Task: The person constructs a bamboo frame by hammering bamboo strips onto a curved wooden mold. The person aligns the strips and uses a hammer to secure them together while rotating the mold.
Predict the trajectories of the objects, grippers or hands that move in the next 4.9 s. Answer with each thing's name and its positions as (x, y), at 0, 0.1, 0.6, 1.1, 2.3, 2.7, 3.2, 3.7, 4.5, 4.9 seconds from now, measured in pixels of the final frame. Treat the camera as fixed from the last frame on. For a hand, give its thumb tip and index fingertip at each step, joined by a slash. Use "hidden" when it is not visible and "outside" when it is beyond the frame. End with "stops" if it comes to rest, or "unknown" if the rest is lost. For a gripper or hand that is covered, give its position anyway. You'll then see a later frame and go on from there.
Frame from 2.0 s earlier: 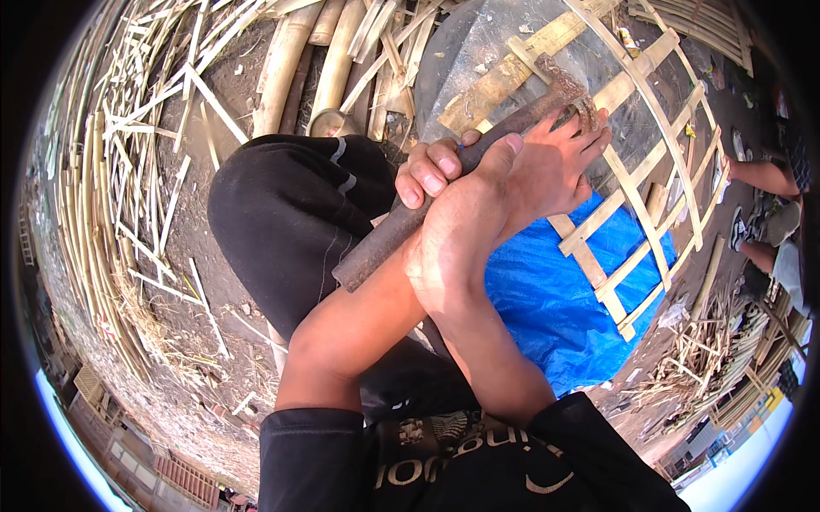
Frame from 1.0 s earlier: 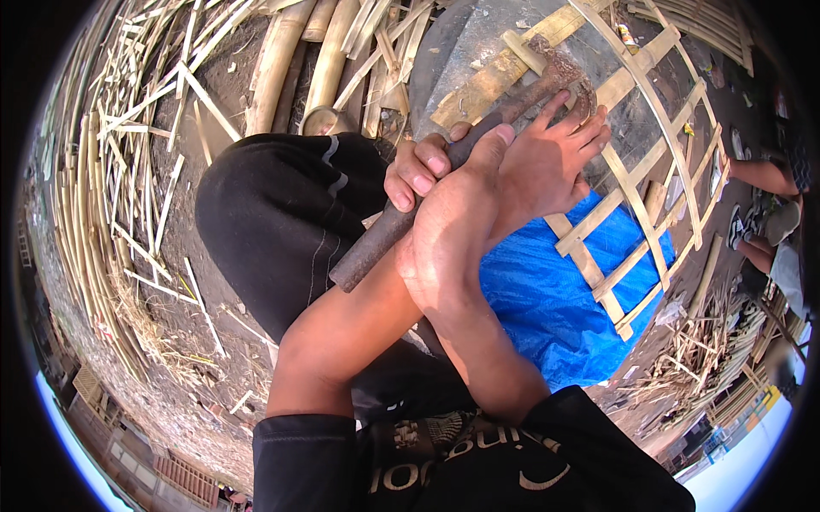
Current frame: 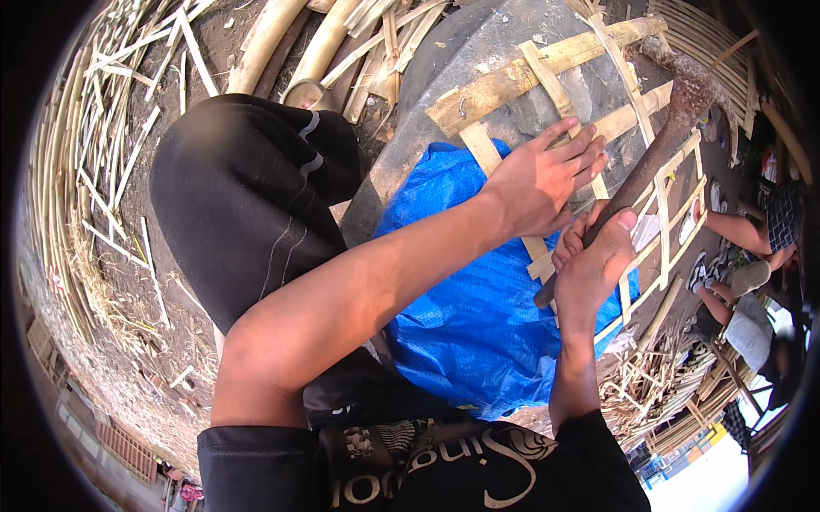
rusty claw hammer: (644, 169) (583, 147) (627, 148) (609, 143) (624, 115) (636, 122) (647, 80) (610, 53) (613, 51) (619, 64)
left hand: (569, 207)/(600, 156) (566, 211)/(600, 165) (575, 200)/(602, 157) (571, 200)/(600, 159) (575, 206)/(606, 161) (569, 213)/(604, 160) (569, 206)/(597, 155) (583, 213)/(607, 169) (577, 185)/(585, 174) (574, 189)/(592, 165)
right hand: (626, 208)/(585, 223) (594, 186)/(563, 211) (597, 200)/(579, 216) (612, 191)/(587, 209) (650, 136)/(666, 125) (668, 134)/(680, 114) (693, 107)/(719, 104) (623, 23)/(649, 12) (630, 15)/(668, 7) (631, 31)/(658, 18)

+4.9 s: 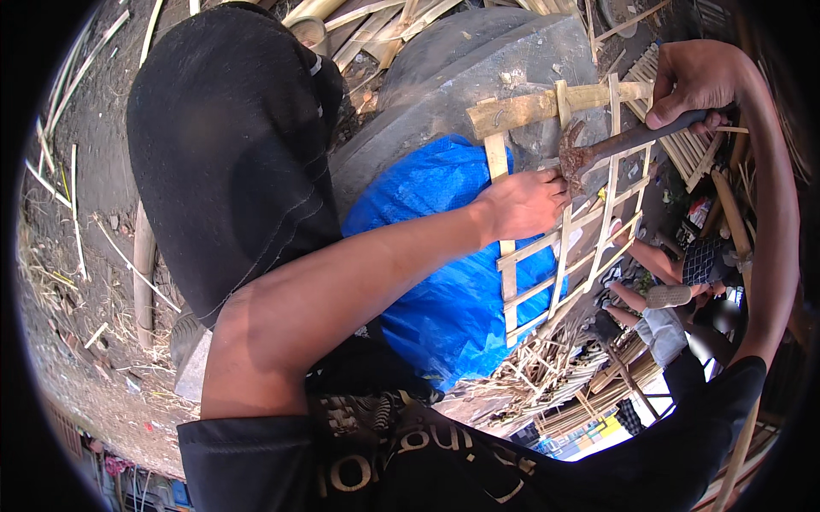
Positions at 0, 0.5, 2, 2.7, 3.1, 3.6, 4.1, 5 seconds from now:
rusty claw hammer: (633, 138) (624, 111) (613, 64) (592, 51) (625, 80) (613, 105) (610, 198) (607, 179)
bamboo lattice frame: (568, 211) (565, 208) (568, 203) (563, 200) (561, 201) (564, 202) (563, 214) (559, 183)
left hand: (543, 201)/(562, 186) (538, 209)/(559, 192) (542, 206)/(570, 192) (537, 206)/(567, 195) (533, 205)/(568, 194) (529, 200)/(570, 191) (533, 180)/(559, 111) (540, 66)/(492, 69)
right hand: (657, 124)/(680, 125) (647, 97)/(674, 97) (625, 10)/(638, 15) outside (672, 41)/(683, 41) (670, 106)/(664, 117) (569, 213)/(569, 244) (581, 210)/(568, 229)

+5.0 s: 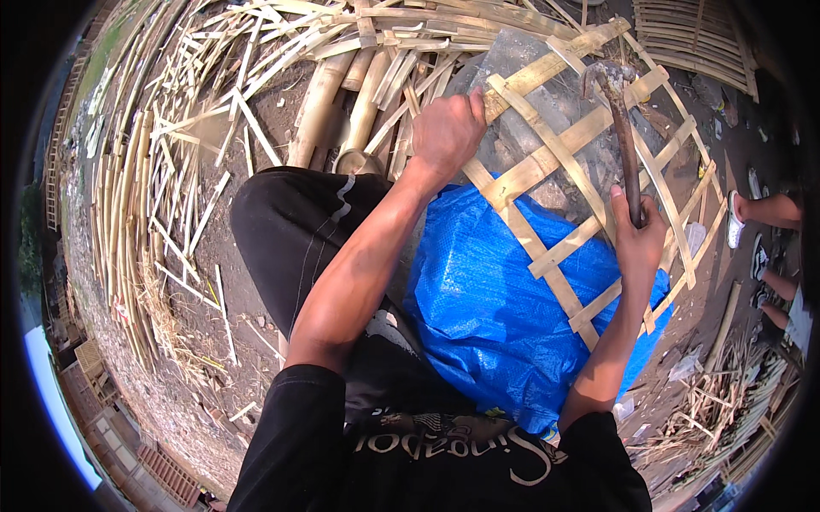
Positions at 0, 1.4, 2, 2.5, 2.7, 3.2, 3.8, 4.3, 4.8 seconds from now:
rusty claw hammer: (624, 141) (579, 152) (555, 158) (572, 157) (579, 158) (560, 157) (594, 155) (587, 148) (591, 88)
bamboo lattice frame: (577, 177) (588, 183) (586, 178) (594, 183) (590, 181) (589, 187) (586, 180) stops
left hand: (485, 92)/(465, 120) (491, 90)/(482, 120) (501, 79)/(479, 100) (509, 80)/(490, 97) (503, 78)/(489, 96) (492, 93)/(480, 123) (484, 103)/(480, 122) (484, 98)/(482, 129) (490, 99)/(493, 126)
right hand: (616, 190)/(624, 219) (579, 186)/(546, 228) (561, 186)/(536, 226) (564, 194)/(543, 240) (575, 197)/(550, 240) (562, 196)/(542, 242) (593, 196)/(560, 239) (589, 201)/(574, 238) (609, 128)/(627, 117)

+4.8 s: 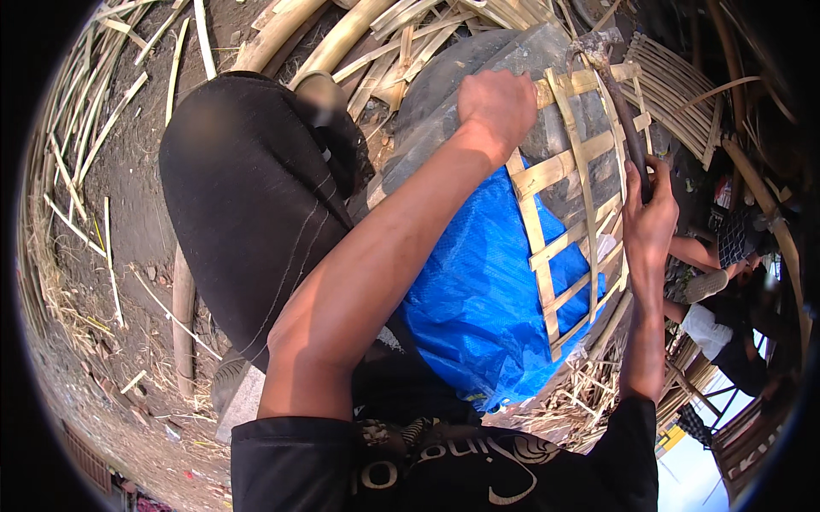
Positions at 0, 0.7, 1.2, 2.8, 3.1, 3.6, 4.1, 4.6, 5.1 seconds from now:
rusty claw hammer: (628, 125) (611, 43) (597, 37) (587, 57) (643, 74) (614, 104) (603, 158) (589, 161) (613, 171)
bamboo lattice frame: (587, 189) (595, 201) (584, 193) (579, 194) (583, 200) (579, 202) (575, 195) (571, 197) (581, 194)
left hand: (528, 82)/(509, 105) (524, 83)/(509, 102) (549, 89)/(528, 86) (560, 215)/(581, 197) (559, 211)/(585, 192) (556, 208)/(582, 188) (564, 202)/(580, 170) (554, 203)/(574, 169) (573, 202)/(580, 173)
right hand: (632, 164)/(643, 160) (667, 69)/(666, 51) (668, 71)/(661, 57) (691, 74)/(686, 65) (687, 104)/(683, 92) (627, 142)/(635, 141) (608, 185)/(579, 210) (595, 180)/(574, 207) (610, 208)/(575, 226)

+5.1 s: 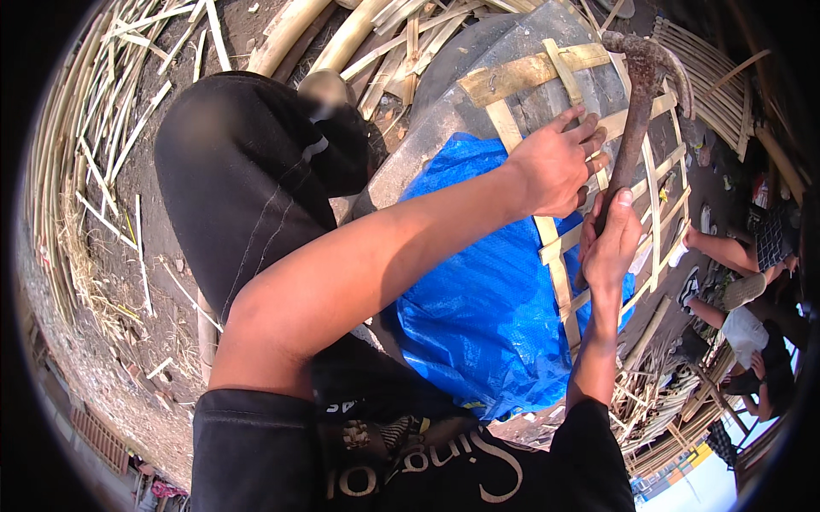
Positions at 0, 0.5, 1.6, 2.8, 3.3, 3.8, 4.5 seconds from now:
rusty claw hammer: (630, 147) (636, 150) (595, 148) (625, 114) (618, 118) (638, 106) (575, 2)
left hand: (591, 188)/(598, 155) (580, 182)/(602, 152) (572, 182)/(598, 153) (584, 185)/(602, 158) (580, 187)/(598, 164) (585, 193)/(603, 166) (574, 198)/(593, 165)
right hand: (630, 190)/(593, 214) (634, 193)/(597, 216) (621, 173)/(594, 216) (630, 147)/(640, 132) (620, 155)/(635, 134) (658, 145)/(663, 120) outside

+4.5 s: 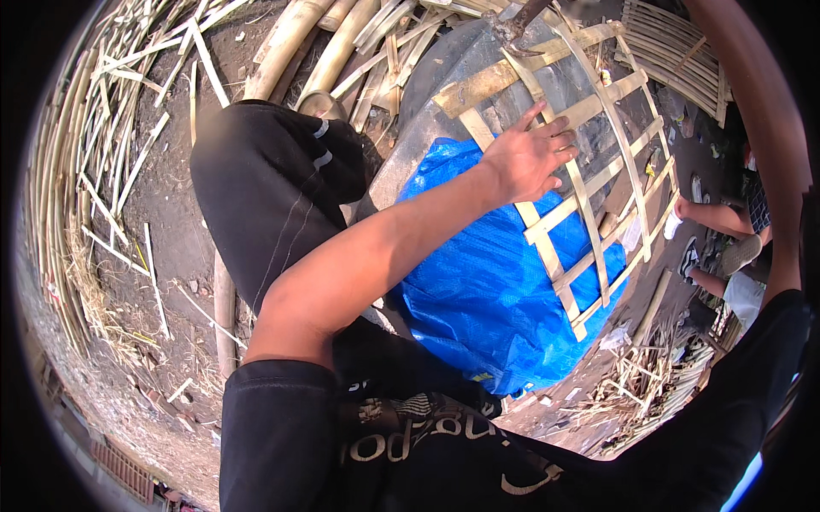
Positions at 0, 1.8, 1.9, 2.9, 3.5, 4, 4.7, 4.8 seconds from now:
rusty claw hammer: (530, 10) (585, 126) (588, 128) (574, 126) outside (530, 13) outside outside
bamboo lattice frame: (574, 169) (605, 183) (605, 182) (588, 181) (576, 162) (567, 159) stops
left hand: (555, 183)/(569, 151) (550, 175)/(579, 129) (549, 173)/(581, 127) (583, 153)/(560, 116) (615, 0)/(563, 7) outside outside outside
right hand: outside (592, 193)/(600, 159) (593, 193)/(601, 160) (625, 165)/(590, 156) (571, 159)/(573, 168) (570, 156)/(568, 170) stops

